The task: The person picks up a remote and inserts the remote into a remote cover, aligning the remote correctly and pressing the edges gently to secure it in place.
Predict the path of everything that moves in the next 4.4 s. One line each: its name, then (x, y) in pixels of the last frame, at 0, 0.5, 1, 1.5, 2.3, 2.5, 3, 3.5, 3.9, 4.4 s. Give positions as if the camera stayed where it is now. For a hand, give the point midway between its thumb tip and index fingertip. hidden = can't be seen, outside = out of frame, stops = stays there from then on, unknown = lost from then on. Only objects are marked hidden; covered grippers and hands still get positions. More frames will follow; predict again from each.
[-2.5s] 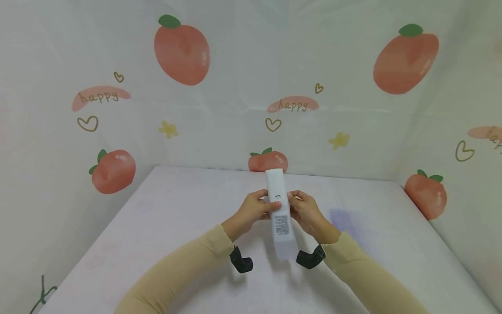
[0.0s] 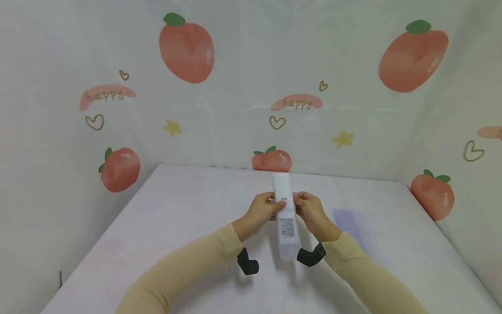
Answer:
left hand: (284, 201) (282, 196) (279, 197) (273, 199) (277, 193) (281, 203) (280, 200) (285, 206) (277, 199) (274, 201)

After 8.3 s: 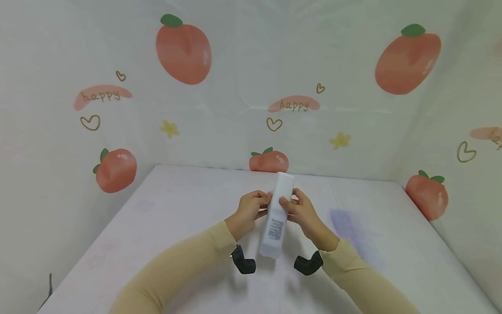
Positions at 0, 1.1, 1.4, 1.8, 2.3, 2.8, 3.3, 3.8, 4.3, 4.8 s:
left hand: (268, 197) (276, 202) (277, 200) (279, 202) (275, 198) (271, 199) (268, 207) (270, 198) (276, 199) (275, 201)
right hand: (279, 198) (285, 198) (284, 201) (288, 194) (284, 189) (283, 197) (279, 201) (276, 199) (280, 196) (280, 203)

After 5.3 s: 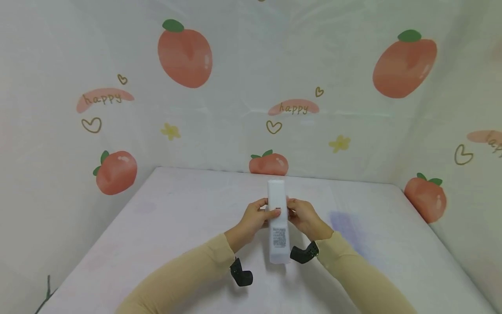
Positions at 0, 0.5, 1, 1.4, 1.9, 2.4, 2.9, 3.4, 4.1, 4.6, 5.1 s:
left hand: (278, 208) (276, 207) (270, 209) (269, 216) (271, 208) (271, 201) (277, 213) (275, 208) (274, 206) (271, 205) (273, 212)

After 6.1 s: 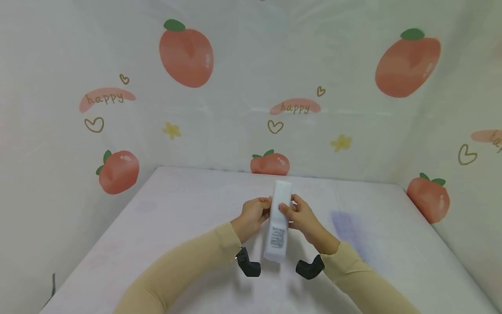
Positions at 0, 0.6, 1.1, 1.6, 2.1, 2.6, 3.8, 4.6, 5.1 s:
left hand: (271, 200) (281, 204) (276, 201) (279, 200) (280, 207) (280, 204) (275, 207) (272, 201) (281, 204)

